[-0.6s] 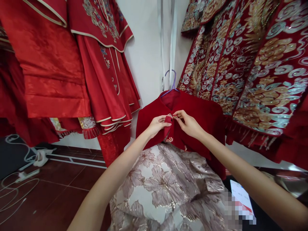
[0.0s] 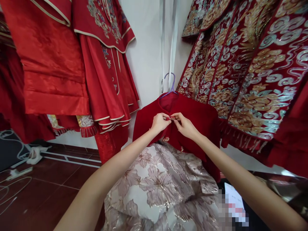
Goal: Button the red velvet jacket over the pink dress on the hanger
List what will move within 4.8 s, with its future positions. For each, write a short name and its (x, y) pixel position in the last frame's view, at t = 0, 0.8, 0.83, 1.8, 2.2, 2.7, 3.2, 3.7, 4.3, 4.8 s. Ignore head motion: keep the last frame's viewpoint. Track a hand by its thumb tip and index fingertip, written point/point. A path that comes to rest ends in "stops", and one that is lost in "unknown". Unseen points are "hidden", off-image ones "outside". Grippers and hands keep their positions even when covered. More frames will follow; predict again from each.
left hand: (171, 121)/(170, 118) (171, 120)/(170, 119) (171, 120)/(170, 119) (171, 119)/(172, 119) (171, 119)/(172, 119) (162, 111)/(166, 119) (162, 133)/(160, 124) (156, 134)/(151, 130) (154, 133)/(153, 128) (155, 131)/(153, 128)
right hand: (175, 121)/(172, 117) (172, 119)/(171, 117) (172, 119)/(171, 117) (173, 118)/(174, 115) (173, 118)/(174, 114) (174, 141)/(170, 132) (174, 143)/(170, 136) (164, 137)/(161, 135) (158, 129)/(155, 127) (157, 129)/(154, 128)

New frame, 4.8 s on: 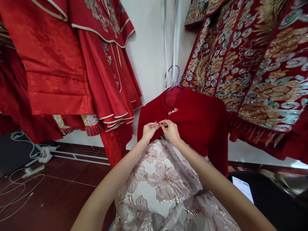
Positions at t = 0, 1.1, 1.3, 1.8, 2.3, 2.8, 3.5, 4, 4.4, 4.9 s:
left hand: (160, 127)/(158, 124) (161, 126)/(159, 124) (160, 127)/(159, 125) (152, 130)/(152, 136) (162, 142)/(162, 139) (164, 146)/(166, 141) (167, 150)/(169, 145) (170, 150)/(170, 146) stops
right hand: (162, 125)/(159, 124) (161, 125)/(159, 124) (161, 124)/(159, 123) (182, 137)/(179, 135) (181, 144)/(181, 137) (180, 146)/(180, 141) (175, 145)/(176, 143) (173, 146)/(173, 143) (173, 146)/(172, 144) (176, 145)/(173, 142)

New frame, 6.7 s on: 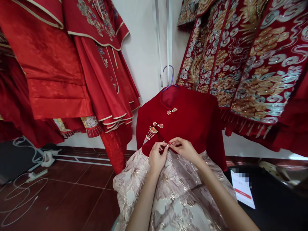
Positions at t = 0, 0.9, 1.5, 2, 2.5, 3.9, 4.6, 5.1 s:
red velvet jacket: (179, 119) (179, 122) (181, 121) (183, 121) (181, 122) (147, 134) stops
pink floral brocade dress: (172, 189) (172, 189) (172, 189) (172, 189) (172, 189) (170, 168) (171, 170) (174, 174)
left hand: (166, 146)/(166, 145) (157, 125)/(159, 125) (168, 116)/(169, 116) (175, 112)/(174, 111) (172, 112)/(171, 112) (154, 102)/(145, 107) (140, 113)/(142, 111) (156, 106)/(158, 114)
right hand: (171, 145)/(170, 143) (179, 144)/(176, 142) (184, 147)/(180, 146) (184, 145)/(182, 143) (171, 112)/(172, 106) unknown

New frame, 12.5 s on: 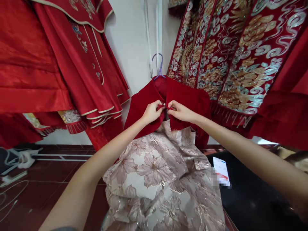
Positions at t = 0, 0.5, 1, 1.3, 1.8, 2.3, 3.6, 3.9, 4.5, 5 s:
red velvet jacket: (168, 104) (170, 106) (171, 104) (170, 104) (170, 104) (170, 106) (170, 112) (170, 112) (168, 114) (167, 114)
pink floral brocade dress: (163, 176) (163, 176) (163, 176) (163, 176) (163, 176) (163, 176) (155, 173) (159, 176) stops
left hand: (164, 108)/(163, 109) (161, 113)/(160, 111) (161, 112)/(162, 109) (164, 109)/(163, 109) (163, 107)/(162, 110) (162, 105)/(162, 107) (197, 148)/(196, 145) (203, 155)/(196, 151) (183, 146)/(189, 139) (162, 134)/(162, 128)
right hand: (168, 113)/(168, 109) (165, 110)/(164, 109) (166, 105)/(163, 104) (166, 105)/(163, 104) (165, 106)/(164, 101) (164, 120)/(164, 98) (196, 127)/(192, 122) (191, 123)/(187, 119) (188, 125)/(186, 121) (164, 130)/(166, 122)

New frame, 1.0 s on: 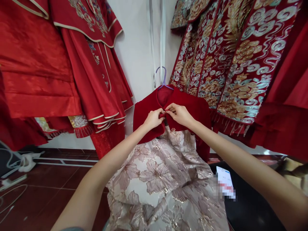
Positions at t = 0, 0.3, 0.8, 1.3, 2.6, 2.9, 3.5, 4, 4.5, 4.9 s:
red velvet jacket: (173, 111) (173, 111) (173, 111) (173, 113) (173, 119) stops
pink floral brocade dress: (165, 180) (165, 180) (165, 180) (165, 180) (157, 179) (162, 181) stops
left hand: (164, 118)/(165, 115) (167, 115)/(165, 116) (166, 114)/(165, 116) (164, 112)/(165, 113) (199, 154)/(197, 152) (205, 162)/(198, 157) (185, 151)/(190, 145) (165, 140)/(164, 134) (152, 128)/(150, 123) (153, 129)/(148, 124)
right hand: (169, 112)/(166, 111) (169, 112)/(166, 111) (167, 113)/(167, 108) (167, 126)/(167, 105) (198, 134)/(193, 128) (192, 130)/(189, 125) (190, 131)/(188, 128) (167, 136)/(169, 128) (171, 130)/(175, 128) (165, 134)/(169, 129)

